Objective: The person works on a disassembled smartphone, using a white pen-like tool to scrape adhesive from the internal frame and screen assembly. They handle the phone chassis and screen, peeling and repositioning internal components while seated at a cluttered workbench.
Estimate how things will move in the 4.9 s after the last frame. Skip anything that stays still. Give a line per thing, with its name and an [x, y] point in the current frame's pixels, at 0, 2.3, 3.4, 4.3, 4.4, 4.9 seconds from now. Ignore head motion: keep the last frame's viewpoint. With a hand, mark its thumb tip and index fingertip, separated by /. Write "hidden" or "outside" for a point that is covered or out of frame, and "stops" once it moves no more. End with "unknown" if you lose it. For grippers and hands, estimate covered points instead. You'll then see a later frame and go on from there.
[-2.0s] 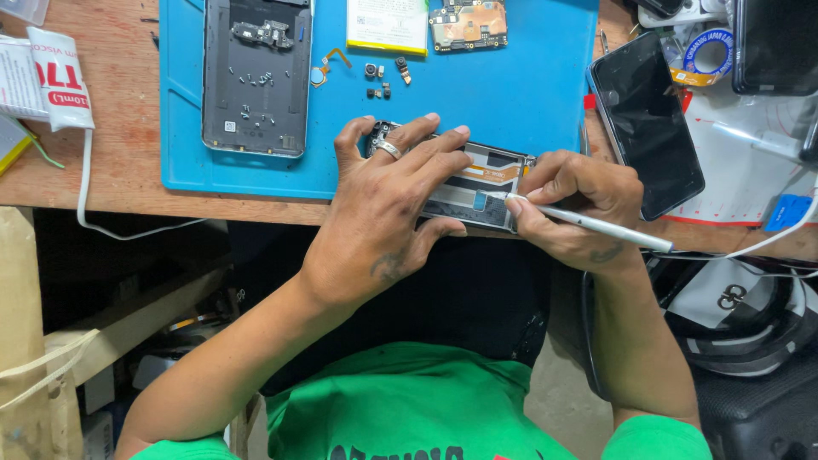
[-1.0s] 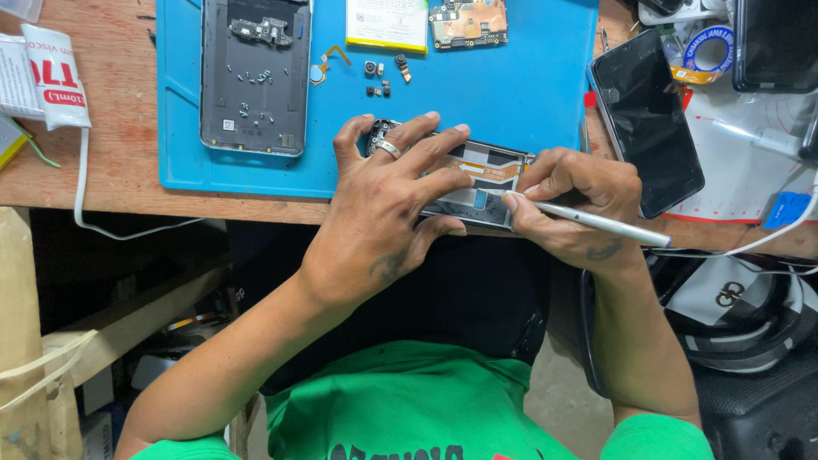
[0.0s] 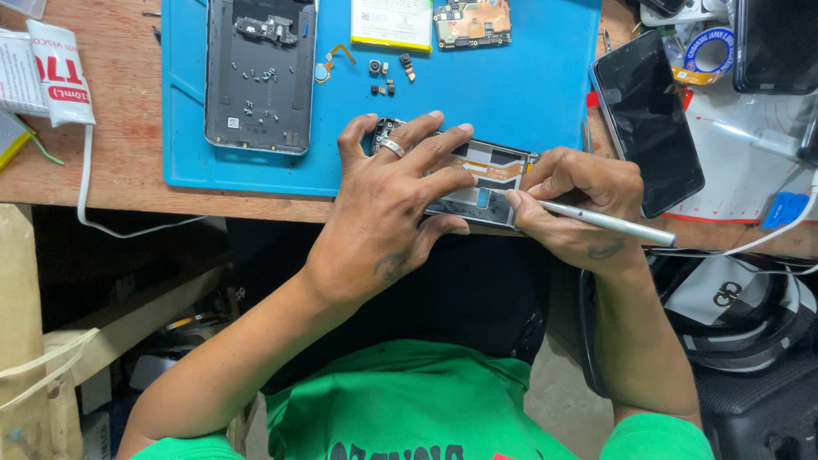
right hand: [511, 190]/[545, 199] [522, 189]/[558, 203] [519, 193]/[534, 176] [513, 192]/[524, 184] stops

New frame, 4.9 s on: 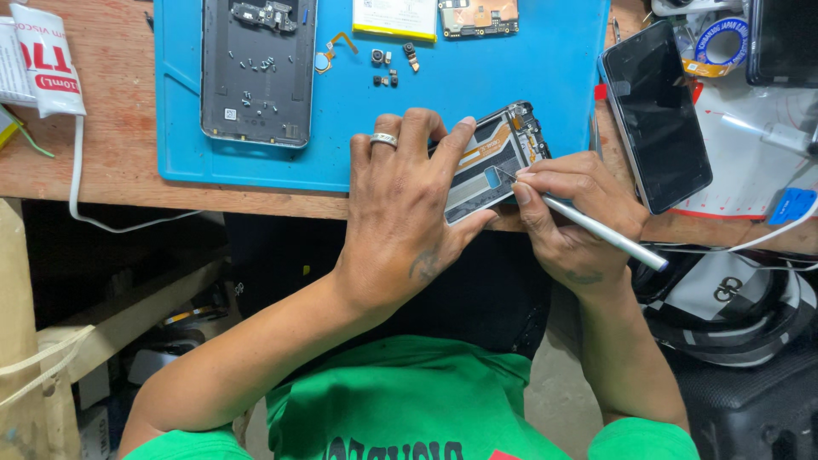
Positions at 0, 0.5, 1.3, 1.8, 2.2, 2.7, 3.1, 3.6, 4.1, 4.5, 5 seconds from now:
open phone chassis with orange flex cable: [461, 172] [459, 174] [460, 174] [459, 174] [460, 173] [461, 173] [460, 174] [464, 173] [487, 176] [502, 182] [504, 182]
white pen-like precision knife: [588, 222] [589, 224] [580, 236] [584, 239] [590, 239] [594, 242] [599, 232] [605, 216] [611, 213] [633, 174] [629, 186]
left hand: [485, 221]/[468, 121] [486, 221]/[465, 123] [490, 222]/[464, 124] [489, 222]/[464, 125] [488, 222]/[463, 125] [489, 222]/[464, 125] [487, 222]/[462, 125] [453, 249]/[453, 146] [487, 250]/[452, 158] [503, 263]/[487, 195] [487, 172]/[515, 124]
right hand: [516, 180]/[530, 175] [517, 180]/[531, 177] [513, 187]/[529, 187] [516, 188]/[531, 189] [518, 191]/[534, 192] [522, 193]/[536, 196] [522, 191]/[539, 191] [530, 182]/[544, 189] [545, 172]/[553, 175] [551, 158]/[560, 156] [549, 160]/[559, 161]

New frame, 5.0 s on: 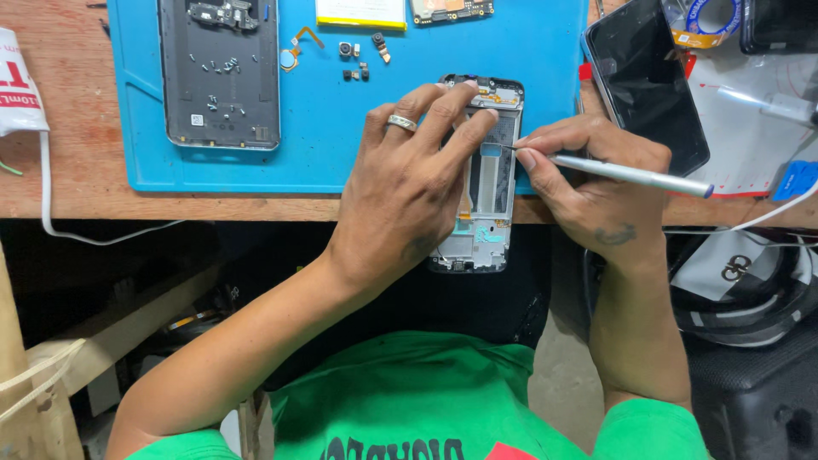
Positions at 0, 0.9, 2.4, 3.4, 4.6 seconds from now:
white pen-like precision knife: [607, 170] [601, 189] [591, 212] stops
left hand: [460, 164]/[483, 113] [451, 171]/[489, 100] [451, 181]/[473, 109] stops
right hand: [524, 148]/[535, 148] [524, 152]/[539, 158] [520, 160]/[532, 173] stops

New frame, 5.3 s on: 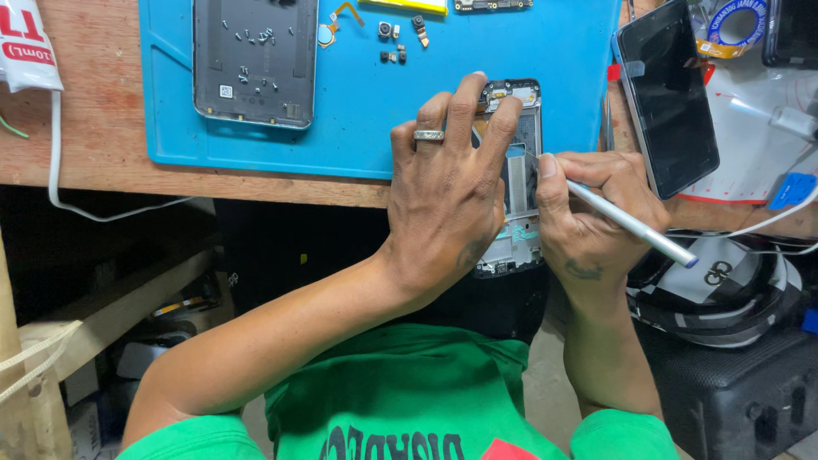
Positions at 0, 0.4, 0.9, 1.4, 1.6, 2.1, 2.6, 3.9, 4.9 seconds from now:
open phone chassis with orange flex cable: [505, 178] [505, 178] [503, 177] [505, 176] [509, 174] [508, 169] [508, 172] [518, 176] [527, 174]
white pen-like precision knife: [613, 213] [618, 211] [611, 213] [623, 210] [635, 212] [607, 217] [610, 218] [598, 212] [621, 229]
left hand: [487, 171]/[512, 103] [489, 171]/[513, 102] [487, 171]/[513, 103] [485, 169]/[513, 101] [484, 165]/[515, 100] [525, 199]/[526, 164] [530, 202]/[526, 169] [543, 127]/[536, 120] [510, 151]/[506, 142]
right hand: [545, 156]/[556, 177] [546, 156]/[560, 176] [542, 156]/[556, 175] [554, 157]/[563, 174] [573, 162]/[582, 168] [559, 171]/[568, 159] [568, 173]/[568, 157] [530, 186]/[567, 163] [593, 192]/[590, 163]

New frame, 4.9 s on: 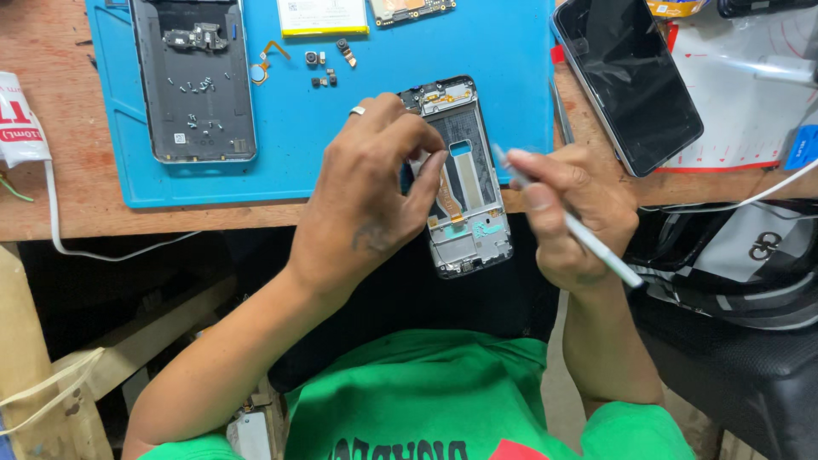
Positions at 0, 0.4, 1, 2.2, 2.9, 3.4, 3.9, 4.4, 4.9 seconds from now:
open phone chassis with orange flex cable: [458, 178] [456, 178] [455, 177] [457, 175] [458, 176] [457, 167] [442, 172] [446, 175] [437, 179]
white pen-like precision knife: [566, 218] [545, 216] [540, 210] [550, 182] [541, 181] [536, 222] [524, 201] [531, 186] [528, 220]
left hand: [438, 158]/[430, 151] [446, 155]/[447, 138] [446, 154]/[445, 139] [439, 158]/[439, 144] [437, 159]/[436, 144] [434, 155]/[433, 130] [405, 149]/[393, 141] [400, 301]/[399, 266] [408, 263]/[403, 227]
right hand: [533, 185]/[526, 157] [501, 184]/[510, 171] [494, 184]/[502, 167] [489, 174]/[501, 151] [491, 168]/[490, 143] [453, 252]/[505, 189] [477, 200]/[499, 135] [494, 169]/[503, 141] [500, 204]/[504, 169]

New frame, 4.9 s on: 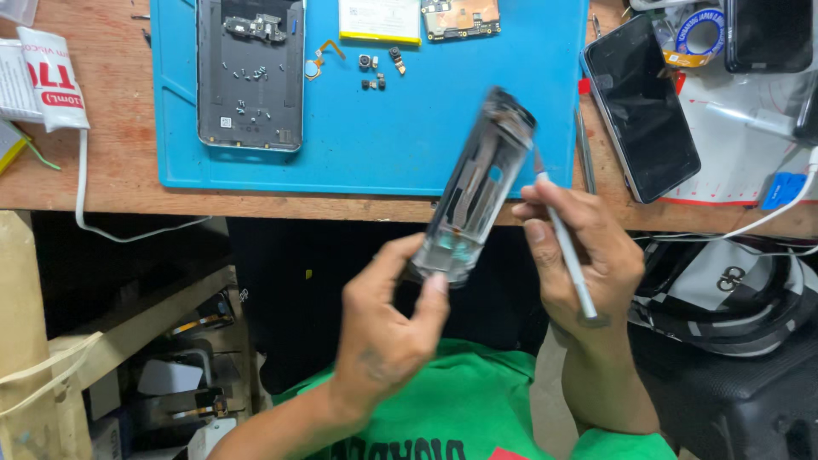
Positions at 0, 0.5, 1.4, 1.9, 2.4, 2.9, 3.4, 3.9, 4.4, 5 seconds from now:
open phone chassis with orange flex cable: [474, 189] [439, 133] [431, 151] stops
white pen-like precision knife: [562, 236] [551, 255] [543, 217] [537, 213] [531, 212] [531, 210] [532, 217] [534, 220] [534, 223] [591, 226]
left hand: [443, 269]/[438, 233] [414, 88]/[391, 29] [428, 185]/[375, 60] [435, 191]/[384, 53] [437, 192]/[387, 56] stops
right hand: [534, 219]/[543, 186] [507, 232]/[517, 207] [471, 210]/[482, 191] [463, 207]/[473, 184] [457, 207]/[466, 186] [459, 207]/[465, 189] [463, 213]/[465, 193] [466, 212]/[465, 195] [466, 213]/[466, 196] [513, 205]/[521, 187]

